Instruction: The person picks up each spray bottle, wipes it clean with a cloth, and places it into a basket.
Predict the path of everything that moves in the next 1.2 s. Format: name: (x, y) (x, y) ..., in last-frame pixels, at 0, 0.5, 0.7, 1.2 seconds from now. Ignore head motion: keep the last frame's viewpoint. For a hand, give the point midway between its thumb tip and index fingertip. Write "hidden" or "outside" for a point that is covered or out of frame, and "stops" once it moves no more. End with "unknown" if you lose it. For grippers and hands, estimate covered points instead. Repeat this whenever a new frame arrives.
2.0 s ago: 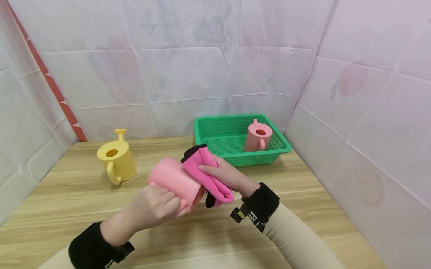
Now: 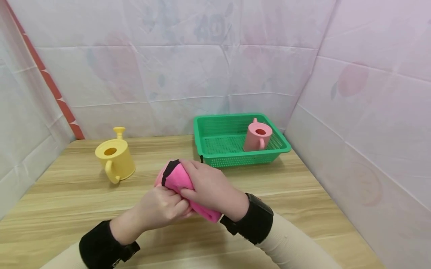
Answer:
pink watering can: (160, 180) (188, 204) (187, 197) (181, 156)
pink and black cloth: (185, 185) (188, 186) (200, 180) (210, 167)
left hand: (193, 211) (195, 220) (195, 222) (205, 185)
right hand: (184, 176) (185, 175) (195, 175) (207, 163)

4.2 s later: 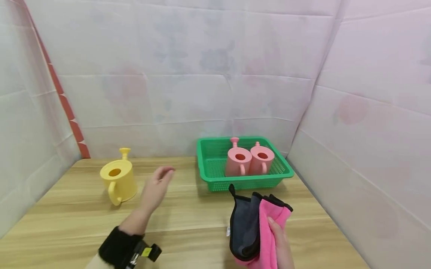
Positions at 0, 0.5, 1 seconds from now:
left hand: (179, 171) (108, 186) (126, 186)

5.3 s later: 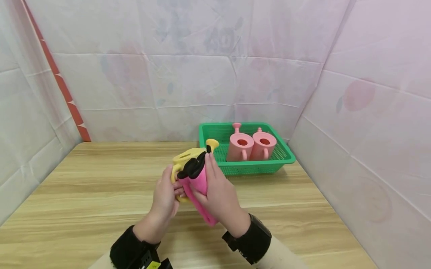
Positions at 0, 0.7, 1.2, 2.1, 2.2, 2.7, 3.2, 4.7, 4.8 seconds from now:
yellow watering can: (185, 159) (184, 156) (184, 180) (182, 154) (181, 154) (183, 164) (185, 184) (183, 189) (182, 190)
left hand: (179, 172) (168, 167) (187, 182) (167, 168) (165, 167) (183, 176) (187, 181) stops
right hand: (204, 172) (198, 183) (204, 162) (201, 177) (201, 178) (206, 167) stops

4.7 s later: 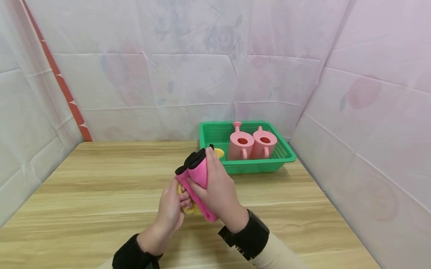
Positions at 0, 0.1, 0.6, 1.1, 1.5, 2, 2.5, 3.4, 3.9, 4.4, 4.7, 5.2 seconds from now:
yellow watering can: (183, 188) (182, 189) (181, 155) (181, 171) (180, 167) (174, 155) (184, 154) (189, 157) (190, 169) (197, 165) (193, 161) (193, 169)
pink and black cloth: (195, 176) (194, 178) (191, 188) (203, 178) (196, 184) (190, 189) (197, 195) (209, 199) (222, 192) (215, 202) (213, 201) (221, 196)
left hand: (186, 184) (186, 182) (165, 171) (173, 180) (175, 181) (155, 170) (158, 170) (175, 174) (170, 190) (177, 182) (176, 179) (175, 188)
right hand: (204, 165) (203, 168) (199, 178) (207, 163) (200, 172) (199, 178) (206, 182) (212, 168) (228, 167) (221, 179) (216, 169) (227, 172)

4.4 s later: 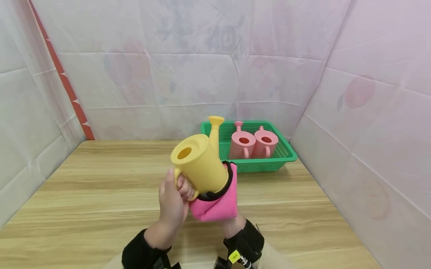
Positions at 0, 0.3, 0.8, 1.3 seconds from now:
yellow watering can: (200, 164) (196, 160) (196, 167) (190, 162)
right hand: (223, 177) (219, 168) (229, 170) unknown

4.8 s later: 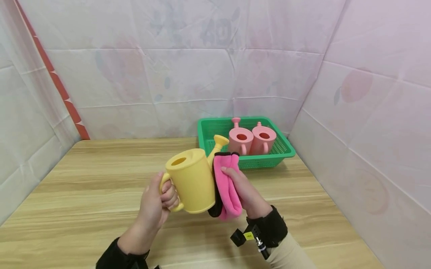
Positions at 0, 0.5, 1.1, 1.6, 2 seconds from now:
pink and black cloth: (226, 186) (236, 184) (241, 180) (241, 183) hidden
right hand: (226, 170) (233, 164) (242, 164) (242, 168) unknown

